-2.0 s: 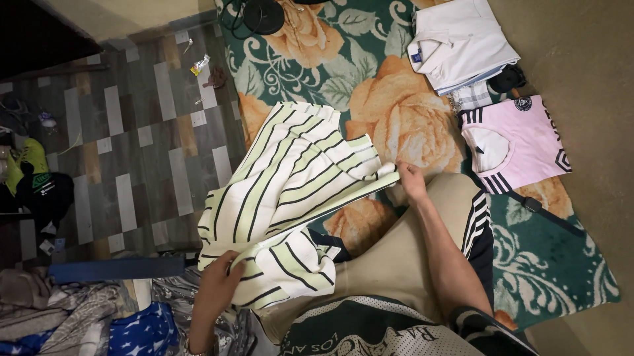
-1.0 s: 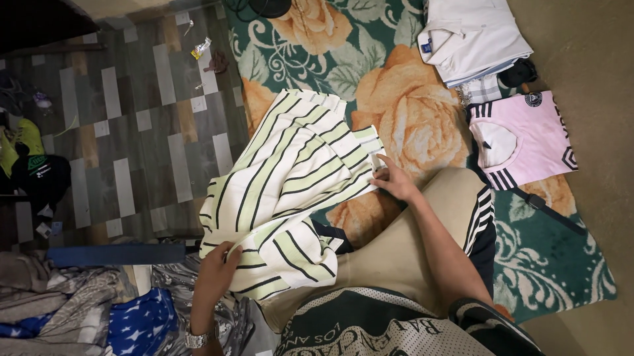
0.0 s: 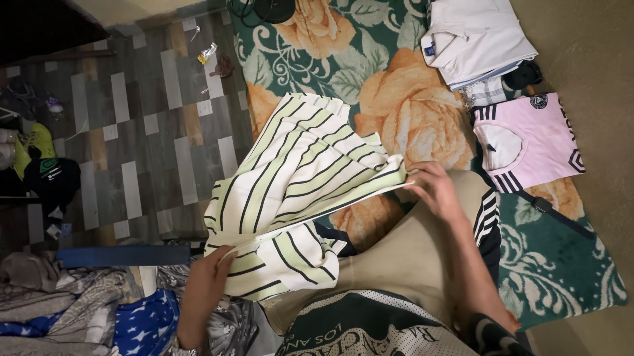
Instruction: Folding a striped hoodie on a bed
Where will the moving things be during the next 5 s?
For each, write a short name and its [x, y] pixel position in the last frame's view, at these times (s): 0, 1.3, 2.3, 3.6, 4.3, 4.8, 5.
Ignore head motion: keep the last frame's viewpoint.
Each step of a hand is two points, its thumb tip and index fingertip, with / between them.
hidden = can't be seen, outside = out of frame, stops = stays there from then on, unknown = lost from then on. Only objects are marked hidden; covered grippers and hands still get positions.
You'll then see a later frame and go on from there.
white and green striped shirt: [295, 186] outside [431, 56] outside [358, 93] [354, 99] [360, 106]
left hand: [232, 255]/[239, 247] outside [339, 93]/[324, 76] unknown
right hand: [408, 186]/[407, 182] outside [542, 159]/[546, 156] outside [468, 145]/[469, 147] [458, 163]/[463, 164] [468, 166]/[470, 168]

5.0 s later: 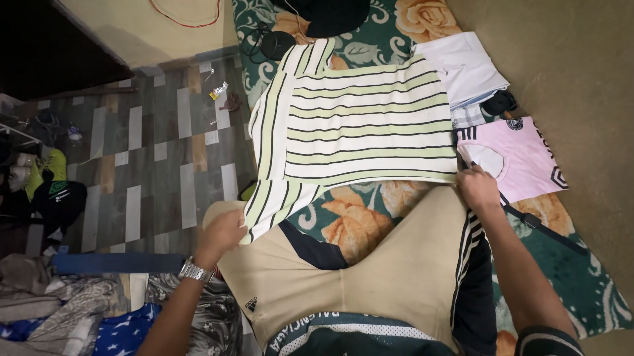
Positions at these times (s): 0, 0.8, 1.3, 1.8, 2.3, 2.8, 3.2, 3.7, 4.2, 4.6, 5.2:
white and green striped shirt: [353, 125] [354, 128] [356, 126] [354, 128] [358, 133] [357, 137] [357, 134] [357, 134] [357, 134] [348, 136] [350, 136]
left hand: [248, 227]/[243, 230] [268, 161]/[258, 168] [273, 163]/[265, 170] [258, 161]/[257, 169] [263, 183]/[256, 184] [266, 176]/[255, 175] [334, 154]/[337, 133] [333, 122]/[334, 102] [292, 77]/[276, 73] [271, 63]/[266, 67] [269, 61]/[266, 64]
right hand: [457, 183]/[460, 185] [446, 161]/[457, 173] [445, 134]/[453, 141] [438, 150]/[454, 154] [450, 168]/[459, 175] [447, 170]/[462, 176] [362, 157]/[355, 147] [353, 130]/[351, 110] [376, 78]/[376, 65] [398, 69]/[407, 69] [422, 51]/[427, 57]

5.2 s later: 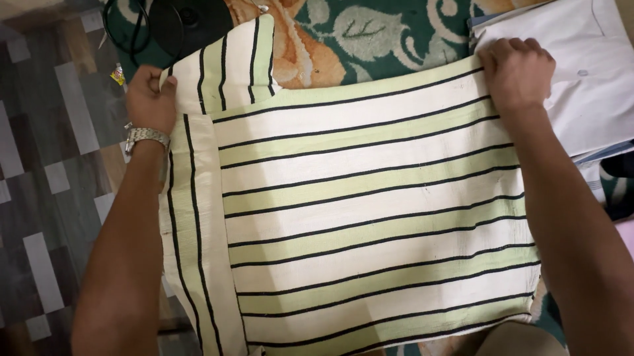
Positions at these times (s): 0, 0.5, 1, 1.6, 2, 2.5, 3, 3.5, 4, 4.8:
white and green striped shirt: [347, 210] [352, 219] [352, 219] [352, 202] [358, 203] [362, 208] [363, 202] [360, 212] [352, 209] [353, 219]
left hand: [170, 77]/[163, 86] [287, 163]/[281, 131] [251, 217]/[235, 181] [224, 344]/[194, 320] outside outside outside outside/[185, 345] [215, 348]/[200, 340] outside
right hand: [489, 46]/[498, 61] [411, 141]/[410, 99] [452, 208]/[470, 171] [509, 302]/[510, 277] [544, 337]/[545, 311] [558, 349]/[545, 326] [549, 343]/[540, 318] [533, 304]/[540, 288] [525, 316]/[529, 308] [543, 299]/[541, 293]

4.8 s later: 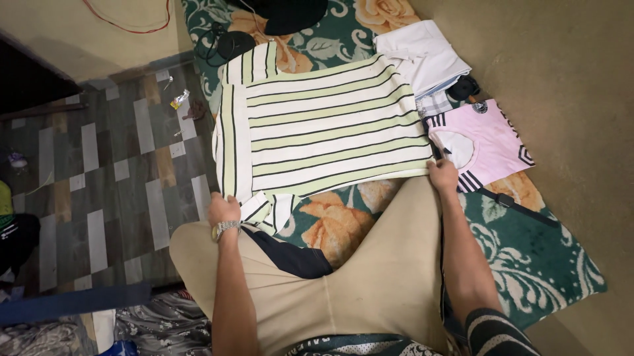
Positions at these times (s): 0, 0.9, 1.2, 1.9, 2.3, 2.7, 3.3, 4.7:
left hand: [229, 196]/[222, 199] [229, 201]/[230, 205] [226, 180]/[230, 180] [239, 170]/[235, 176] [244, 152]/[245, 155] [226, 153]/[221, 150] [230, 173]/[222, 175] [226, 185]/[218, 179]
right hand: [429, 160]/[433, 163] [434, 159]/[435, 167] [426, 146]/[423, 150] [399, 136]/[398, 137] [393, 140]/[393, 143] [396, 139]/[395, 140] [418, 153]/[428, 158] [426, 158]/[433, 155]

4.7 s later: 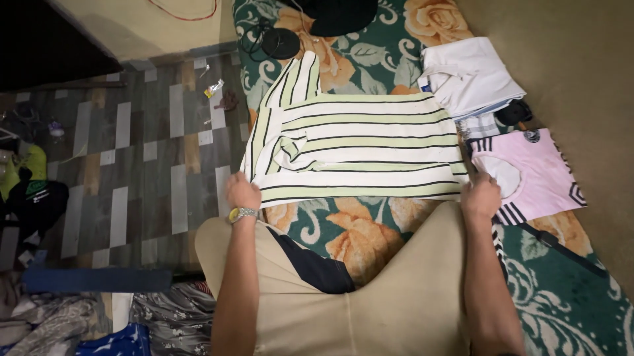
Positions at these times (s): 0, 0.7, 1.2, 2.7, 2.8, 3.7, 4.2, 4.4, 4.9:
white and green striped shirt: [357, 148] [337, 128] [338, 127] [334, 124] [334, 125] [327, 115] [331, 122] [338, 126] [351, 133]
left hand: [252, 185]/[245, 179] [265, 129]/[269, 131] [266, 127]/[266, 129] [258, 126]/[260, 121] [263, 126]/[260, 121] [258, 129]/[256, 129] [258, 133]/[255, 133] [255, 135]/[255, 134] [248, 170]/[235, 176]
right hand: [465, 184]/[473, 181] [288, 163]/[293, 151] [320, 136]/[316, 140] [303, 114]/[310, 107] [302, 114]/[306, 106] [259, 116]/[262, 102] [284, 151]/[294, 131] [299, 159]/[304, 138] [446, 168]/[450, 157]

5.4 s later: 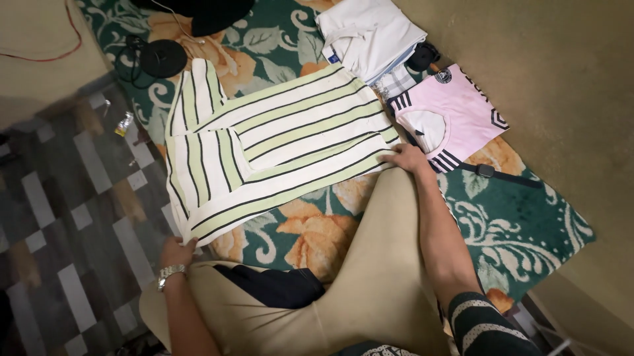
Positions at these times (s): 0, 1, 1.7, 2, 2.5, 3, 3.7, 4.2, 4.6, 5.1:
left hand: [196, 238]/[183, 242] [187, 236]/[182, 237] [189, 242]/[182, 243] [191, 238]/[186, 238] [190, 229]/[192, 243] [191, 232]/[192, 241] [182, 215]/[180, 215] [240, 206]/[240, 205] [253, 208]/[256, 207] [305, 186]/[303, 166]
right hand: [381, 156]/[391, 151] [396, 149]/[396, 150] [399, 158]/[400, 152] [386, 146]/[388, 141] [366, 136]/[374, 138] [373, 138]/[372, 135] [370, 141]/[376, 130] [398, 158]/[402, 152] [393, 150]/[395, 148] [364, 139]/[359, 136]

